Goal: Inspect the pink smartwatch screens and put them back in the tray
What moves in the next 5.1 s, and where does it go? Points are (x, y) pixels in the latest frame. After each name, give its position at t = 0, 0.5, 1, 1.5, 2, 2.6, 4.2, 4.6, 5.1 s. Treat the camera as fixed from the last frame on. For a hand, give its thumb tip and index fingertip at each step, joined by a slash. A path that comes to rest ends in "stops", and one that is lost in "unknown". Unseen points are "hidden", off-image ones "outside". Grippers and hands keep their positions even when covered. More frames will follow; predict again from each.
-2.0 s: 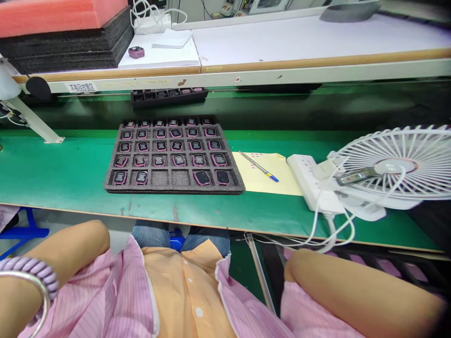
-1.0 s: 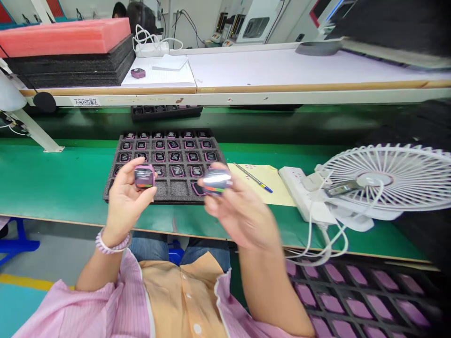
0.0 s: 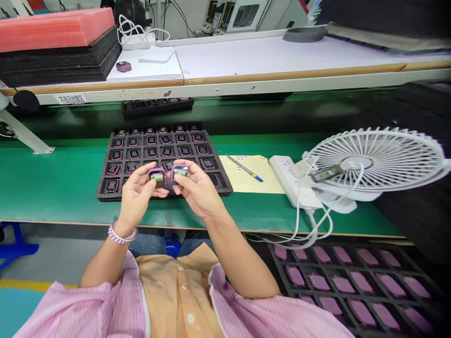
pink smartwatch: (157, 177) (161, 143) (171, 49) (172, 53) (173, 67) (172, 76) (143, 193) (166, 217) (155, 183)
pink smartwatch: (180, 175) (185, 140) (220, 46) (222, 48) (220, 62) (219, 72) (243, 185) (190, 208) (176, 184)
left hand: (159, 178)/(155, 164) (157, 150)/(158, 125) (184, 82)/(168, 19) (186, 89)/(171, 21) (193, 89)/(171, 35) (185, 81)/(171, 47) (135, 187)/(139, 165) (173, 214)/(168, 205) (158, 191)/(155, 175)
right hand: (172, 175)/(174, 164) (181, 143)/(180, 128) (243, 11)/(204, 26) (201, 84)/(199, 30) (209, 84)/(200, 41) (208, 82)/(198, 53) (262, 178)/(232, 158) (185, 204)/(184, 196) (172, 194)/(170, 174)

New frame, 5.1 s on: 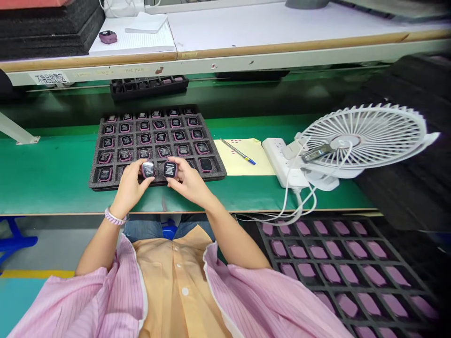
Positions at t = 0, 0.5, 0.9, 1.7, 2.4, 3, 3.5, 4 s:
pink smartwatch: (190, 164) (190, 164) (196, 164) (166, 195) (172, 191) (172, 193) (173, 194) (174, 197)
pink smartwatch: (206, 164) (208, 163) (212, 162) (192, 201) (195, 194) (196, 200) stops
left hand: (152, 179)/(148, 162) (173, 170)/(170, 166) (192, 170)/(191, 165) (170, 201)/(167, 187) (174, 197)/(170, 181) (174, 200)/(170, 182) stops
right hand: (166, 180)/(163, 160) (201, 157)/(204, 153) (206, 162)/(211, 162) (197, 205)/(186, 187) (200, 195)/(190, 182) (202, 200)/(190, 189) (205, 203)/(192, 190) (204, 203)/(193, 191)

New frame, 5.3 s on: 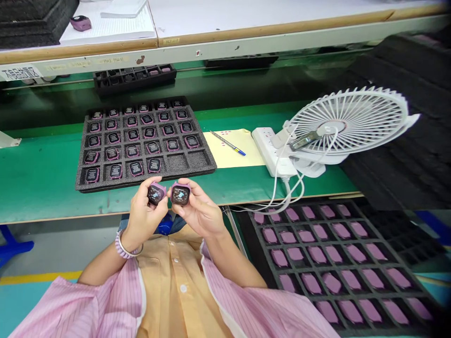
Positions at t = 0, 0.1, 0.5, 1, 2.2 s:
pink smartwatch: (156, 193) (155, 189) (158, 172) (159, 176) (161, 180)
pink smartwatch: (180, 194) (179, 187) (183, 170) (180, 172) (182, 174)
left hand: (165, 197)/(161, 179) (165, 193)/(157, 171) (161, 177)/(156, 158) (164, 179)/(158, 165) (166, 183)/(160, 169)
right hand: (187, 194)/(177, 182) (185, 186)/(175, 172) (180, 174)/(180, 158) (176, 176)/(175, 160) (174, 179)/(177, 163)

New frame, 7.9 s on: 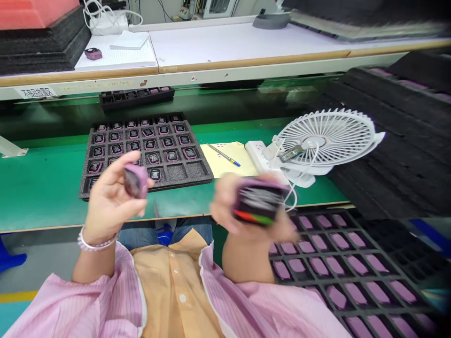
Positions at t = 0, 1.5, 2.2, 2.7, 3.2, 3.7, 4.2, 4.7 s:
pink smartwatch: (135, 180) (161, 178) (159, 99) (161, 42) (161, 12) outside outside (163, 121)
pink smartwatch: hidden (181, 177) (183, 98) (193, 41) (199, 6) outside outside (186, 122)
left hand: (147, 200)/(133, 156) (161, 182)/(160, 163) (157, 116)/(158, 77) (165, 66)/(157, 4) (173, 35)/outside outside outside (176, 133)/(162, 97)

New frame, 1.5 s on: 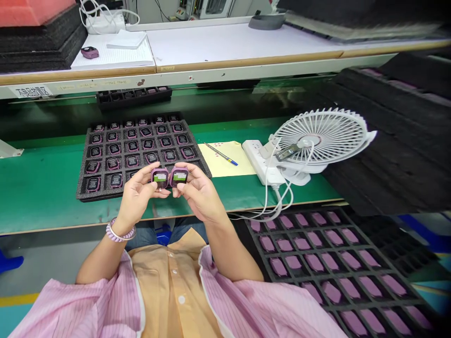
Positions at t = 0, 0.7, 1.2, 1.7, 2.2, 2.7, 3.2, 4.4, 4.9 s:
pink smartwatch: (160, 177) (157, 98) (159, 41) (158, 10) outside outside (161, 120) (159, 149) (142, 148)
pink smartwatch: (179, 177) (181, 97) (191, 40) (196, 4) outside outside (185, 121) (184, 149) hidden
left hand: (160, 182)/(158, 163) (155, 116)/(156, 76) (162, 65)/(154, 2) (170, 33)/outside outside outside (174, 132)/(160, 96) (161, 154)/(156, 130) unknown
right hand: (173, 185)/(175, 166) (192, 79)/(176, 82) (196, 25)/(182, 14) (202, 15)/outside outside outside (183, 139)/(181, 103) (189, 153)/(184, 136) unknown

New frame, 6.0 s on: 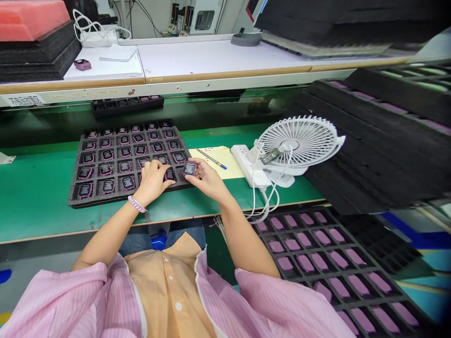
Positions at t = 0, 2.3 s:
left hand: (170, 181)/(169, 166) (161, 225)/(163, 210)
right hand: (183, 177)/(183, 160) (190, 230)/(187, 215)

